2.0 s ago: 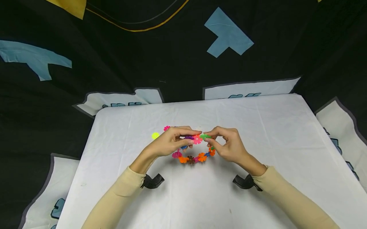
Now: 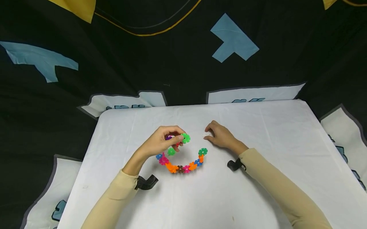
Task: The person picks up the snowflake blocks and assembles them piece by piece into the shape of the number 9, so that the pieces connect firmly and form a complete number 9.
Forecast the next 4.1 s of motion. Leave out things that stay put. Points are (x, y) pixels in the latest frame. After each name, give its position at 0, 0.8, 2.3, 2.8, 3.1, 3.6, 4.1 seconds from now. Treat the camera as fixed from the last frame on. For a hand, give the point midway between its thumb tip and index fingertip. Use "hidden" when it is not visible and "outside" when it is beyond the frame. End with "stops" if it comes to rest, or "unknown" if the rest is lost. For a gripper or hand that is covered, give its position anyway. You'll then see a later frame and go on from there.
multicolored snowflake block chain: (181, 155) (194, 152) (198, 149) (198, 148) (199, 147) (199, 148) (207, 143)
white snowflake block: hidden (209, 131) (204, 136) (205, 134) (205, 135) (206, 138) (217, 128)
left hand: (181, 139) (183, 135) (189, 139) (190, 137) (190, 137) (191, 140) (197, 136)
right hand: (201, 135) (204, 129) (198, 134) (198, 131) (196, 134) (197, 137) (208, 126)

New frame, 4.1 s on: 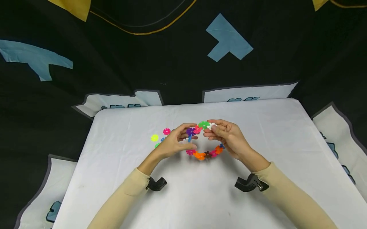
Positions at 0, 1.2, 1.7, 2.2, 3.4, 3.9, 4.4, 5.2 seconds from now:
multicolored snowflake block chain: (204, 141) (198, 157) (201, 156) (197, 153) stops
white snowflake block: (213, 126) (214, 156) (213, 163) (207, 163) (204, 162) (203, 164) stops
left hand: (194, 135) (192, 152) (193, 165) (193, 169) (192, 167) (193, 168) (193, 169) (188, 165)
right hand: (204, 124) (206, 146) (209, 158) (203, 162) (199, 164) (198, 165) (197, 166) (197, 163)

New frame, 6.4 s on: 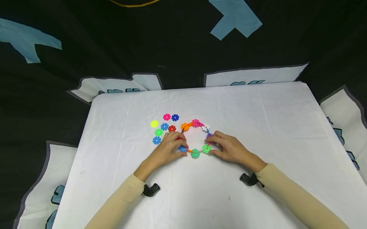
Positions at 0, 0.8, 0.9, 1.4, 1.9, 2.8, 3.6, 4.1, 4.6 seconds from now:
multicolored snowflake block chain: (196, 139) (195, 139) (195, 139) (196, 139) (196, 139) (196, 139) (197, 139) (201, 131) (200, 131)
light blue snowflake block: (165, 127) (165, 127) (165, 127) (165, 127) (165, 128) (192, 142) (223, 141) (226, 138) (220, 130)
left hand: (183, 151) (183, 151) (182, 150) (158, 129) (161, 127) (185, 140) (205, 145) (207, 135) (210, 132)
right hand: (203, 148) (203, 148) (203, 148) (206, 146) (212, 140) (189, 140) (219, 140) (223, 137) (217, 130)

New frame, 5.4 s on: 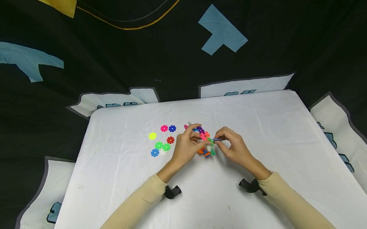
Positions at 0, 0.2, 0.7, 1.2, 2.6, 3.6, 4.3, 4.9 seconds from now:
multicolored snowflake block chain: (200, 141) (200, 140) (200, 141) (200, 145) (191, 163) (189, 151) (190, 157) (191, 158)
light blue snowflake block: (217, 140) (217, 140) (216, 136) (217, 131) (210, 146) (211, 142) stops
left hand: (202, 134) (200, 134) (202, 135) (201, 137) (201, 148) (196, 139) (201, 146) (202, 146)
right hand: (210, 140) (210, 140) (210, 137) (213, 132) (208, 145) stops

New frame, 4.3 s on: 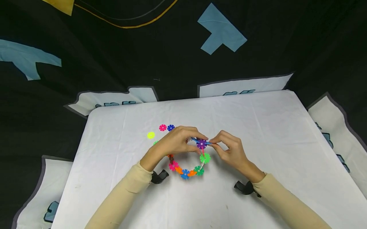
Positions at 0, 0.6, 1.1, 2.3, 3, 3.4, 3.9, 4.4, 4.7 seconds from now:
multicolored snowflake block chain: (189, 157) (190, 158) (194, 151) (157, 149) (158, 153) (159, 157) (165, 154) (169, 152) (176, 150)
light blue snowflake block: (209, 142) (211, 143) (210, 139) (171, 129) (173, 131) (176, 133) (180, 137) (182, 136) (187, 139)
dark blue snowflake block: (171, 127) (171, 127) (171, 127) hidden (178, 133) (190, 133) (202, 140) (199, 133) (199, 135)
left hand: (199, 146) (201, 145) (200, 141) (168, 137) (168, 139) (172, 139) (176, 140) (178, 141) (182, 142)
right hand: (205, 144) (208, 143) (206, 139) (183, 133) (172, 133) (186, 134) (196, 141) (194, 134) (194, 136)

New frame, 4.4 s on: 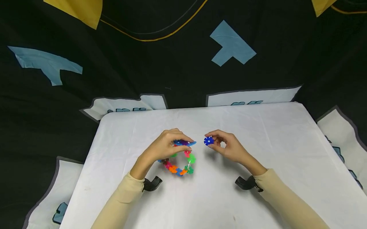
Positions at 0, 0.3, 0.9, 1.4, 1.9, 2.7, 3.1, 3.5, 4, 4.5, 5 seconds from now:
multicolored snowflake block chain: (178, 158) (185, 156) (189, 155) (191, 156) (194, 156) (194, 155) (200, 146) (204, 141) (204, 139) (202, 140) (194, 153)
light blue snowflake block: (192, 143) (196, 146) (201, 149) (203, 152) (204, 153) (204, 149) (214, 140) (220, 135) (222, 133) (219, 135) (201, 142)
dark blue snowflake block: (209, 141) (209, 142) (212, 148) (213, 151) (212, 152) (213, 147) (223, 140) (230, 136) (231, 134) (227, 136) (210, 139)
pink snowflake block: (172, 134) (172, 134) (172, 134) (172, 134) (172, 134) (172, 134) (172, 135) (197, 136) (198, 135) (198, 135) hidden
red snowflake block: hidden hidden hidden hidden hidden hidden (177, 146) (183, 146) (192, 147) (203, 148) hidden
green snowflake block: hidden hidden hidden hidden hidden hidden (173, 153) (194, 157) (194, 156) hidden hidden
light blue snowflake block: hidden (162, 161) (162, 161) (162, 161) (162, 161) (162, 161) (171, 161) (178, 162) (185, 162) (196, 163) hidden
left hand: (188, 148) (191, 149) (196, 152) (198, 153) (198, 156) (190, 140) (164, 130) (186, 130) (174, 133) (175, 119) (199, 142)
right hand: (203, 142) (204, 143) (204, 149) (204, 151) (203, 153) (205, 147) (215, 140) (221, 134) (223, 133) (219, 134) (207, 138)

